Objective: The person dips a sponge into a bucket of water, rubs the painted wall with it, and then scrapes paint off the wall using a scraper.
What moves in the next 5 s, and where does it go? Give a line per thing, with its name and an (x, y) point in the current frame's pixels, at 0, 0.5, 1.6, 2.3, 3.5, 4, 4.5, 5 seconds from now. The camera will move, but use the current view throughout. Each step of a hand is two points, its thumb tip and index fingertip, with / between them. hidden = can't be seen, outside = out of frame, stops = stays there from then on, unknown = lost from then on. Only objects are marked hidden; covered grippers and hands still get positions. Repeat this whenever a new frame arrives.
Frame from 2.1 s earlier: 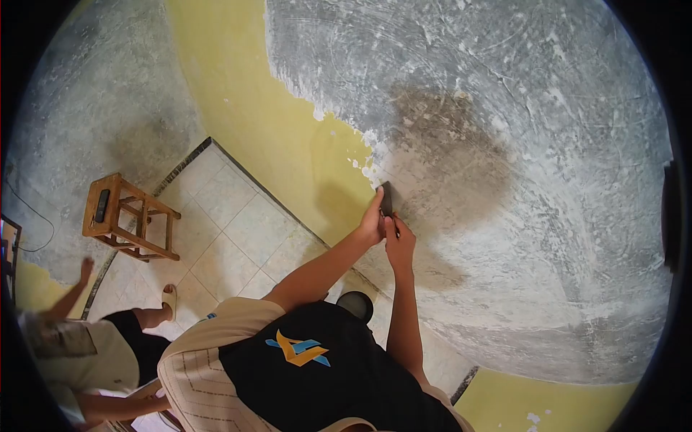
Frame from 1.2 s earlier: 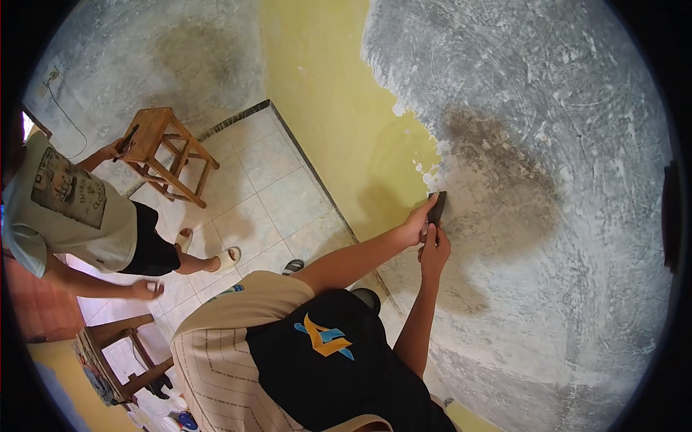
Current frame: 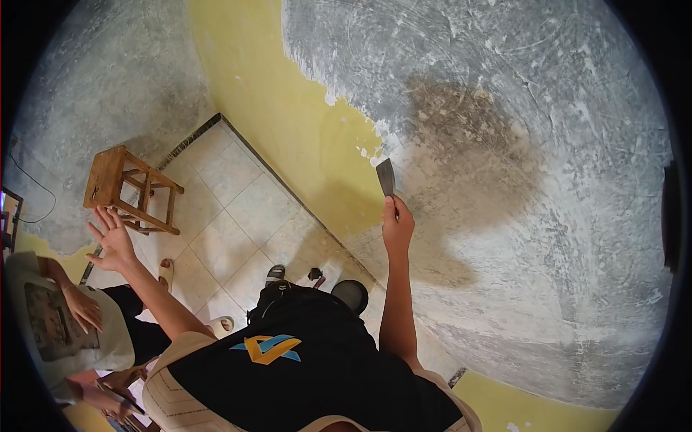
metal paint scraper: (389, 188) (383, 179) (384, 181) (385, 178) (391, 184) (387, 179) (384, 176) (382, 175)
left hand: (86, 255)/(87, 220) (123, 217)/(133, 196) (375, 164)/(386, 181) (374, 159)/(385, 179) (381, 166)/(391, 184) (376, 161)/(388, 181) stops
right hand: (387, 197)/(389, 194) (383, 190)/(382, 188) (382, 196)/(387, 189) (384, 191)/(390, 183) (391, 196)/(389, 192) (386, 192)/(391, 186) (381, 191)/(386, 184) (377, 189)/(381, 183)

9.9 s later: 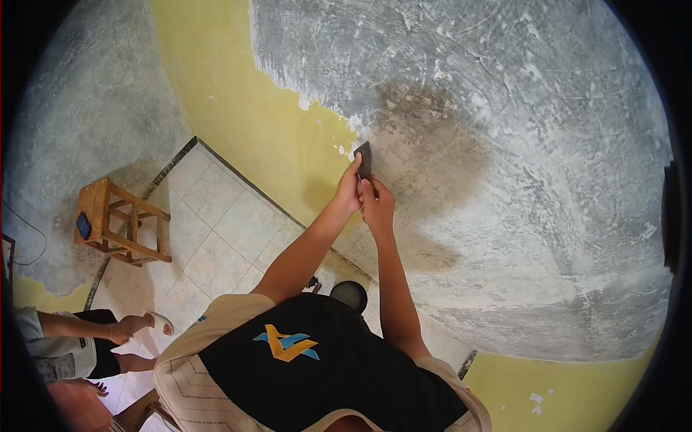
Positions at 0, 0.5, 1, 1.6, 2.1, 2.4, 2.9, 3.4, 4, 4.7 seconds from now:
metal paint scraper: (365, 171) (365, 168) (361, 164) (360, 166) (361, 166) (358, 161) (357, 171) (350, 160) (348, 147) (368, 159)
left hand: (356, 154)/(367, 174) (355, 152)/(365, 170) (349, 149)/(362, 165) (350, 149)/(362, 169) (351, 150)/(362, 165) (348, 143)/(361, 161) (350, 151)/(358, 171) (342, 141)/(350, 159) (337, 134)/(350, 149) (355, 146)/(371, 156)
right hand: (363, 183)/(364, 180) (364, 177)/(363, 174) (362, 175)/(362, 174) (359, 178)/(361, 175) (363, 175)/(358, 179) (361, 173)/(356, 175) (358, 180)/(351, 188) (348, 171)/(341, 173) (347, 160)/(345, 157) (375, 171)/(374, 169)

